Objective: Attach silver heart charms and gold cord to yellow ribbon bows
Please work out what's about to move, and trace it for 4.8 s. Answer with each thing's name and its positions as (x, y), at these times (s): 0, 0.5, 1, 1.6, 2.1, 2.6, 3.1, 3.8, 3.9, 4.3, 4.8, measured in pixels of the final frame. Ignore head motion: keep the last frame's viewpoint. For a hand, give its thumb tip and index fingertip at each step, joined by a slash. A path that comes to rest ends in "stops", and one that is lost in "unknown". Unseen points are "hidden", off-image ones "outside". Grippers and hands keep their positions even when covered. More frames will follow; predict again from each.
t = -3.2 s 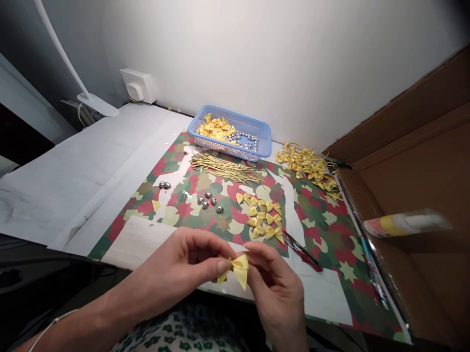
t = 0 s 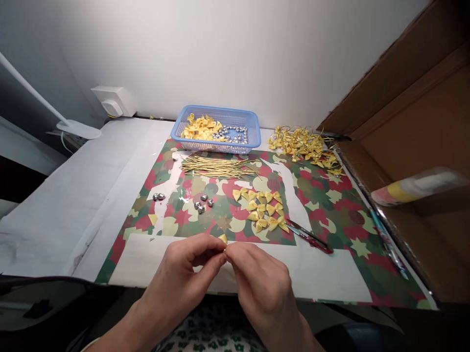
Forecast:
yellow ribbon bow: (222, 240) (222, 240) (217, 241) (224, 249) (223, 246) (223, 249) (228, 248) (230, 249) (230, 249) (231, 251) (233, 254)
silver heart charm: hidden (217, 251) (220, 260) (219, 261) (219, 263) (219, 262) (221, 262) hidden hidden hidden hidden
left hand: (224, 253)/(229, 255) (211, 250)/(215, 251) (207, 237)/(212, 231) (225, 251)/(227, 248) (219, 250)/(219, 242) (206, 255)/(220, 257) (204, 258)/(220, 262) (210, 259)/(224, 266) (209, 259)/(224, 269) (211, 259)/(226, 263) (213, 263)/(231, 273)

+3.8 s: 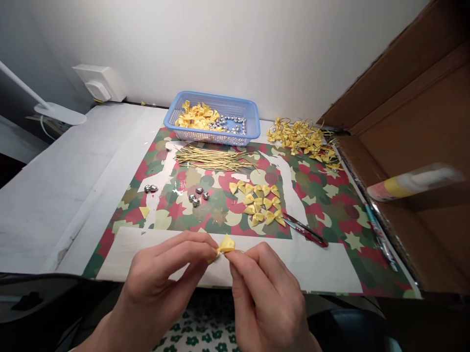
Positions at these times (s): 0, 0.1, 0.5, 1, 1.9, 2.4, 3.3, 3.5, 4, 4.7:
yellow ribbon bow: (225, 245) (226, 245) (227, 247) (229, 251) (224, 251) (222, 274) (203, 279) (199, 289) (206, 287) (213, 263)
silver heart charm: hidden hidden hidden hidden hidden hidden hidden (211, 299) (212, 272) (226, 249)
sewing needle with thread: (223, 254) (223, 254) hidden hidden (224, 262) (239, 236) (256, 207) (274, 202) (306, 202) hidden
left hand: (204, 254)/(219, 262) (204, 254)/(219, 265) (205, 254)/(220, 259) (207, 258)/(226, 269) (203, 260)/(218, 267) (219, 267)/(221, 270) (211, 268)/(212, 255) (209, 279)/(210, 267) (212, 271)/(209, 265) (213, 253)/(226, 255)
right hand: (242, 265)/(226, 254) (243, 266)/(226, 256) (246, 263)/(228, 258) (245, 261)/(228, 265) (240, 264)/(232, 259) (222, 246)/(221, 250) (276, 186)/(280, 198) (292, 186)/(295, 196) (324, 187)/(328, 193) (229, 249)/(223, 256)

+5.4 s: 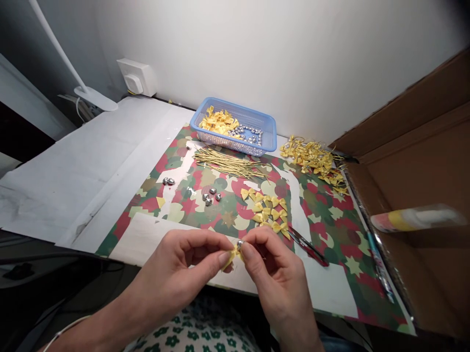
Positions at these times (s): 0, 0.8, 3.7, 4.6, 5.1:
yellow ribbon bow: (232, 256) (220, 264) (234, 254) (225, 250) (226, 246)
silver heart charm: (239, 245) hidden hidden (225, 254) (223, 251)
sewing needle with thread: hidden hidden (284, 253) (230, 238) hidden
left hand: (235, 250)/(242, 255) (231, 255)/(235, 256) (238, 241)/(239, 248) (222, 241)/(223, 249) (218, 235)/(223, 239)
right hand: (244, 239)/(241, 255) (237, 244)/(219, 246) (306, 263)/(296, 253) (239, 242)/(236, 255) unknown

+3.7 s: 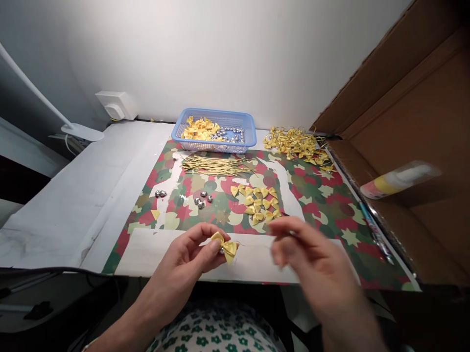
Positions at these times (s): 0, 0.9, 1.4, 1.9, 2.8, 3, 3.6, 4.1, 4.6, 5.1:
sewing needle with thread: (267, 235) (225, 235) hidden hidden (289, 216) (297, 239) (245, 234) (207, 224) (227, 261) (239, 254)
gold cord piece: hidden hidden hidden hidden hidden (278, 241) (201, 237) (167, 238) (216, 276) (216, 248)
left hand: (224, 233)/(229, 240) (218, 239)/(221, 246) (213, 234)/(219, 236) (209, 180)/(211, 180) (265, 221)/(269, 233) (262, 239)/(271, 247) (197, 240)/(197, 249) (157, 237)/(169, 250) (216, 270)/(213, 276) (203, 241)/(198, 235)
right hand: (286, 239)/(278, 233) (234, 237)/(233, 249) unknown

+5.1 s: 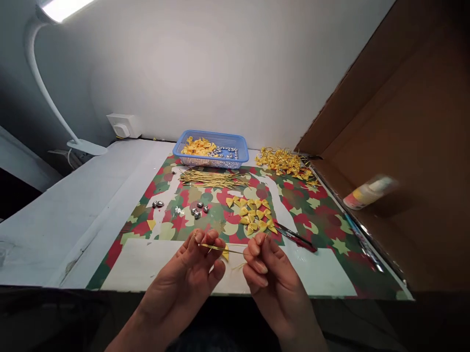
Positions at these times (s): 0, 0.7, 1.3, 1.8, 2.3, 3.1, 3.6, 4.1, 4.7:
sewing needle with thread: (235, 252) (231, 231) (227, 249) (226, 246) hidden hidden hidden hidden hidden
gold cord piece: (213, 247) (210, 233) (223, 250) (223, 246) (224, 254) (224, 267) (223, 256) (223, 260) (227, 267)
left hand: (201, 239)/(196, 237) (208, 224)/(206, 228) (224, 240)/(225, 253) (219, 245)/(225, 252) (221, 249)/(227, 263) (219, 263)/(224, 275) (225, 259)/(218, 272) (224, 254)/(219, 269) (216, 253)/(224, 261)
right hand: (264, 238)/(257, 247) (236, 226)/(229, 230) (229, 245)/(231, 253) (229, 250)/(216, 246) (228, 257)/(225, 262) (232, 262)/(231, 273) (233, 259)/(222, 252) (237, 254)/(223, 254) (234, 250)/(224, 260)

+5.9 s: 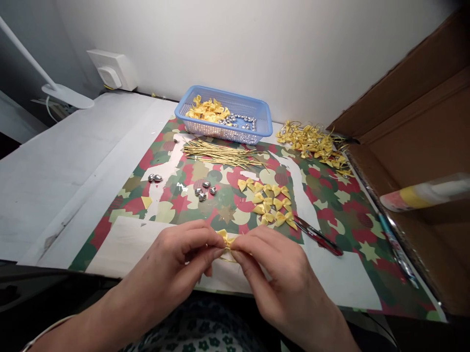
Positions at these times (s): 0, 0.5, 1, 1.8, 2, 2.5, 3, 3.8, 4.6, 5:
yellow ribbon bow: (227, 240) (227, 240) (227, 240) (230, 246) (230, 248) (237, 253) (234, 255) (235, 246) (232, 245) (229, 255)
silver heart charm: hidden (225, 249) (225, 249) (227, 257) hidden hidden hidden hidden hidden (226, 261)
sewing needle with thread: (227, 248) (226, 252) (239, 252) (241, 254) (241, 255) (242, 256) hidden hidden hidden (266, 248)
gold cord piece: (228, 260) (226, 260) (230, 261) (222, 270) (221, 268) (242, 272) (238, 274) (233, 270) (226, 275) (222, 278)
left hand: (220, 244)/(225, 261) (218, 249)/(223, 266) (209, 229)/(218, 232) (213, 236)/(216, 244) (214, 240)/(215, 256) (225, 245)/(232, 261) (227, 245)/(238, 255) (228, 248)/(233, 261) (224, 249)/(227, 258) (223, 255)/(222, 260)
right hand: (245, 248)/(230, 252) (236, 249)/(225, 259) (248, 248)/(240, 261) (241, 262)/(228, 275) (242, 262)/(229, 272) (252, 256)/(244, 269) (248, 252)/(238, 262) (244, 255)/(234, 260) (241, 256)/(231, 262) (281, 242)/(266, 226)

